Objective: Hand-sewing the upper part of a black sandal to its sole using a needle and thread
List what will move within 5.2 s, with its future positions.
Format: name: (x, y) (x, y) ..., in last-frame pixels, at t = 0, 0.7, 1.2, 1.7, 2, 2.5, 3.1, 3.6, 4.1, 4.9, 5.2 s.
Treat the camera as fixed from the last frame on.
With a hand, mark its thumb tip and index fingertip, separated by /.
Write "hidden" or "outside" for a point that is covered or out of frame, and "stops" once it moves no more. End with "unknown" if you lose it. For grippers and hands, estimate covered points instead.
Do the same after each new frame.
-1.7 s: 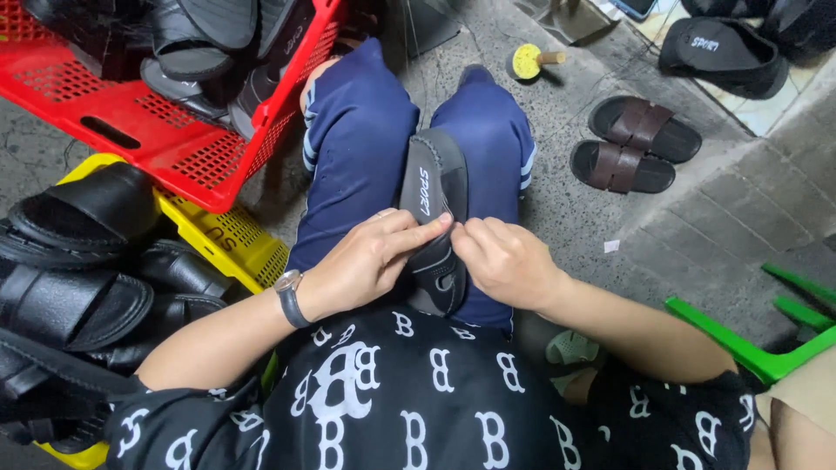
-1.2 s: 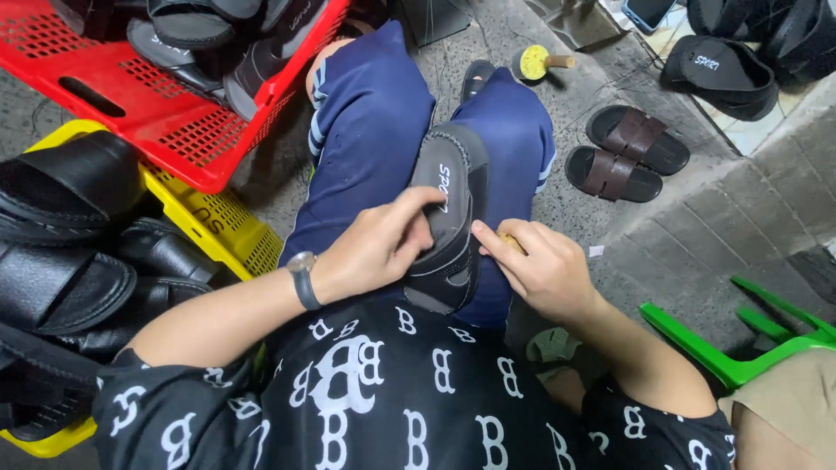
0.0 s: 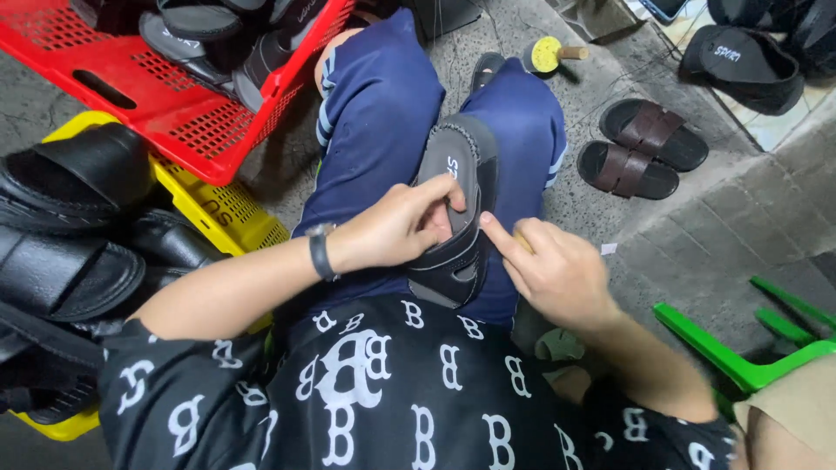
black SPORT sandal: (456, 213) (474, 213) (488, 216) (485, 207) (464, 208) (473, 210) (484, 210) (478, 205) (495, 212) (463, 206) (466, 215)
wooden-handled sewing awl: (521, 242) hidden hidden hidden hidden (529, 236) hidden hidden (557, 238) hidden hidden
thin sewing thread: (468, 225) (500, 222) (526, 220) (502, 230) (495, 263) (473, 207) hidden hidden hidden hidden hidden
left hand: (447, 232)/(460, 208) (412, 213)/(451, 204) (458, 226)/(433, 232) (462, 220)/(463, 247) (381, 133)/(375, 177) (470, 266)/(475, 207) (484, 257)/(498, 199) (489, 277)/(470, 271) (490, 279)/(508, 210) (484, 262)/(485, 273) (460, 243)/(478, 210)
right hand: (507, 247)/(487, 220) (524, 259)/(516, 252) (518, 231)/(514, 203) (506, 235)/(495, 202) (505, 234)/(484, 208) (519, 234)/(491, 218) (517, 248)/(513, 233) (536, 254)/(530, 241) (552, 254)/(538, 239) (538, 253)/(532, 243) (505, 247)/(503, 229)

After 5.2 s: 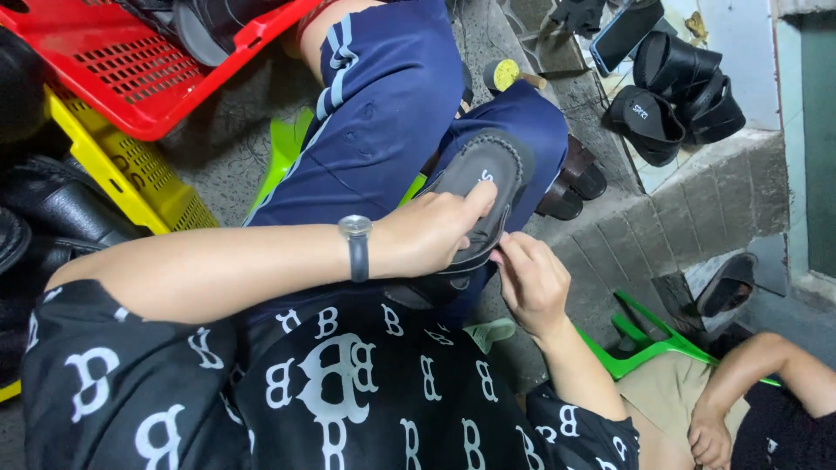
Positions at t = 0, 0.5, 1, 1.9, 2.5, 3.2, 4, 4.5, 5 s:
black SPORT sandal: (470, 215) (468, 214) (481, 222) (500, 207) (484, 202) (500, 213) (518, 211) (452, 219) (488, 220)
left hand: (462, 243)/(483, 213) (452, 193)/(479, 178) (468, 260)/(491, 205) (489, 265)/(505, 212) (500, 269)/(504, 273) (504, 220)/(506, 221) (506, 235)/(510, 228) (418, 148)/(404, 157) (482, 224)/(461, 234)
right hand: (496, 251)/(500, 233) (540, 270)/(524, 244) (509, 258)/(491, 232) (511, 254)/(506, 241) (509, 259)/(510, 245) (567, 291)/(546, 260) (540, 266)/(533, 266) (616, 259)/(613, 262) (509, 225)/(503, 206)

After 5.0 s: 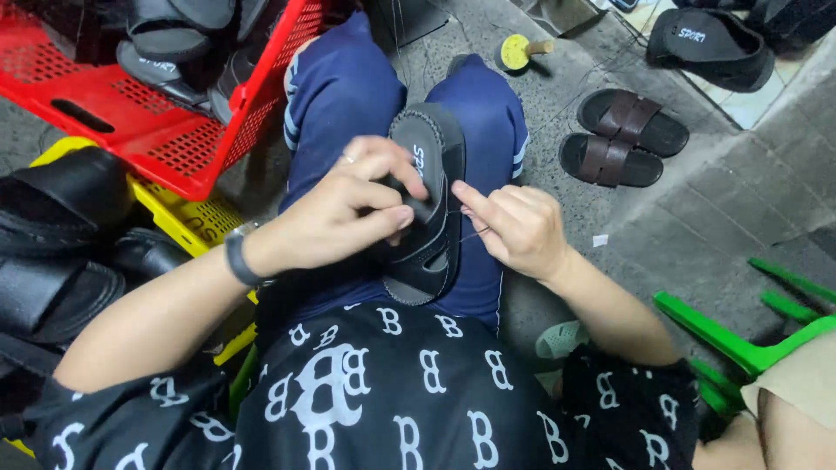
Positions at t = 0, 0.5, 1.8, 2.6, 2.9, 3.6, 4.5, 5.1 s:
black SPORT sandal: (428, 205) (424, 199) (420, 195) (403, 191) (416, 196) (428, 201) (405, 215) (392, 221)
wooden-handled sewing awl: hidden (503, 216) (512, 217) hidden hidden (514, 254) (650, 251) (719, 250)
thin sewing thread: (470, 234) hidden hidden hidden (440, 212) hidden hidden hidden
left hand: (409, 209)/(401, 224) (395, 182)/(373, 144) (410, 225)/(418, 188) (395, 207)/(407, 171) (417, 227)/(428, 192) (387, 211)/(419, 194) (400, 214)/(424, 197) (292, 127)/(299, 109)
right hand: (472, 206)/(455, 188) (487, 221)/(459, 200) (494, 216)/(462, 195) (454, 224)/(444, 207) (446, 228)/(442, 204) (477, 246)/(475, 241) (527, 217)/(511, 204) (782, 250)/(805, 230)

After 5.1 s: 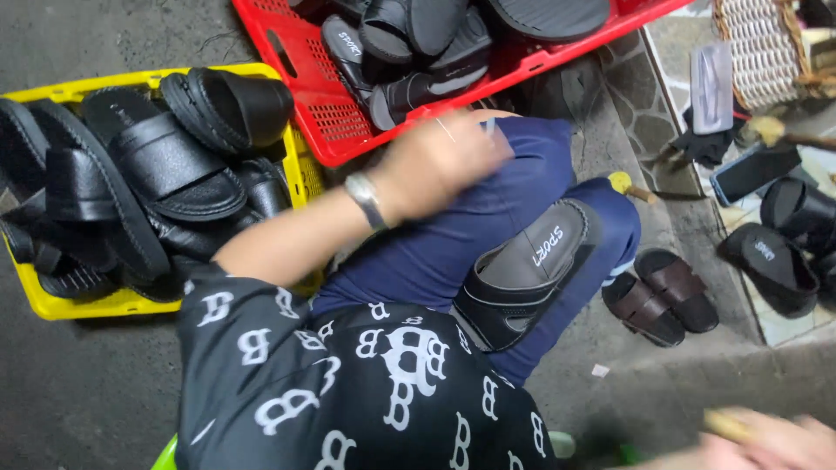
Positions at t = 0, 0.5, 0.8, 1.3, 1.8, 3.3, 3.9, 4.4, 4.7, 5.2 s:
black SPORT sandal: (522, 272) (572, 273) (551, 266) (567, 265) (573, 234) (549, 262) (568, 267) (569, 263) (577, 261) (576, 262)
wooden-handled sewing awl: (729, 426) (686, 386) (657, 359) (601, 307) hidden (579, 301) (714, 330) outside (745, 338) (595, 308)
thin sewing thread: hidden (581, 314) (574, 288) hidden hidden (542, 274) (565, 285) (575, 301) (582, 312) hidden
left hand: (484, 164)/(503, 156) (562, 288)/(544, 296) (546, 185)/(535, 203) (536, 306)/(571, 261) (556, 290)/(586, 247) (526, 282)/(541, 264) (520, 266)/(558, 259) (527, 165)/(547, 154) (570, 284)/(547, 297) (547, 272)/(565, 255)
right hand: (784, 452)/(810, 445) (585, 297)/(576, 271) (578, 300)/(577, 266) (590, 306)/(572, 276) (559, 298)/(562, 288) (562, 301)/(561, 279) (567, 306)/(571, 300) (796, 311)/(779, 302) (591, 295)/(574, 264) (583, 309)/(568, 277)

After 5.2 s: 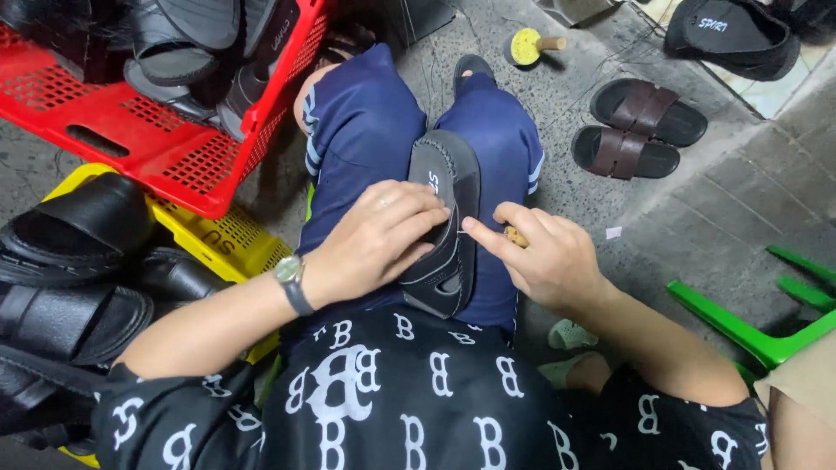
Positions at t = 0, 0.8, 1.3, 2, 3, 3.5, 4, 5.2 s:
black SPORT sandal: (441, 222) (427, 221) (421, 231) (450, 238) (452, 212) (443, 204) (447, 209) (423, 208)
wooden-handled sewing awl: (513, 236) hidden hidden hidden hidden hidden (517, 216) hidden
left hand: (435, 236)/(443, 209) (421, 228)/(436, 210) (423, 235)/(432, 232) (409, 234)/(450, 210) (439, 254)/(410, 253) (420, 238)/(394, 253) (420, 225)/(414, 168) (437, 223)/(439, 212)
right hand: (504, 241)/(469, 221) (474, 238)/(462, 222) (470, 242)/(457, 223) (487, 261)/(479, 255) (486, 219)/(457, 192) (486, 219)/(460, 194) (510, 213)/(470, 207) (484, 224)/(476, 211)

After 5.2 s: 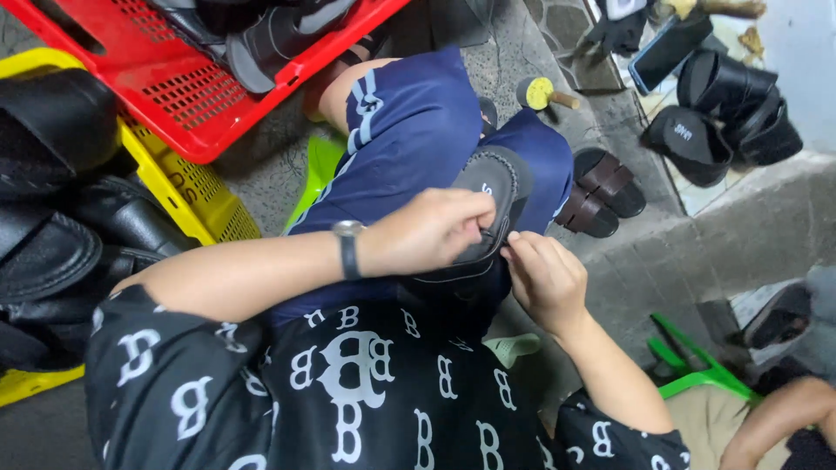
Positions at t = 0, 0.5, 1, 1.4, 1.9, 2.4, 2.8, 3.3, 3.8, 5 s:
black SPORT sandal: (478, 225) (487, 227) (473, 234) (481, 240) (489, 242) (503, 235) (488, 230) (506, 238) (487, 230) (480, 230)
wooden-handled sewing awl: hidden hidden hidden hidden hidden hidden hidden (548, 254) (482, 230) (482, 229)
thin sewing thread: hidden hidden (507, 267) (519, 224) (558, 249) (550, 275) (541, 280) hidden hidden hidden
left hand: (481, 240)/(489, 231) (489, 242)/(508, 235) (465, 221)/(489, 209) (456, 224)/(486, 209) (371, 124)/(405, 113) (524, 259)/(507, 284) (502, 196)/(492, 221) (500, 249)/(517, 217) (491, 243)/(485, 217) (461, 256)/(471, 212)
right hand: (507, 250)/(506, 237) (540, 307)/(517, 283) (518, 271)/(522, 261) (542, 238)/(541, 234) (706, 249)/(711, 261) (545, 247)/(531, 219) (528, 250)/(523, 235) (535, 253)/(513, 232) (508, 251)/(496, 232) (518, 257)/(495, 231)

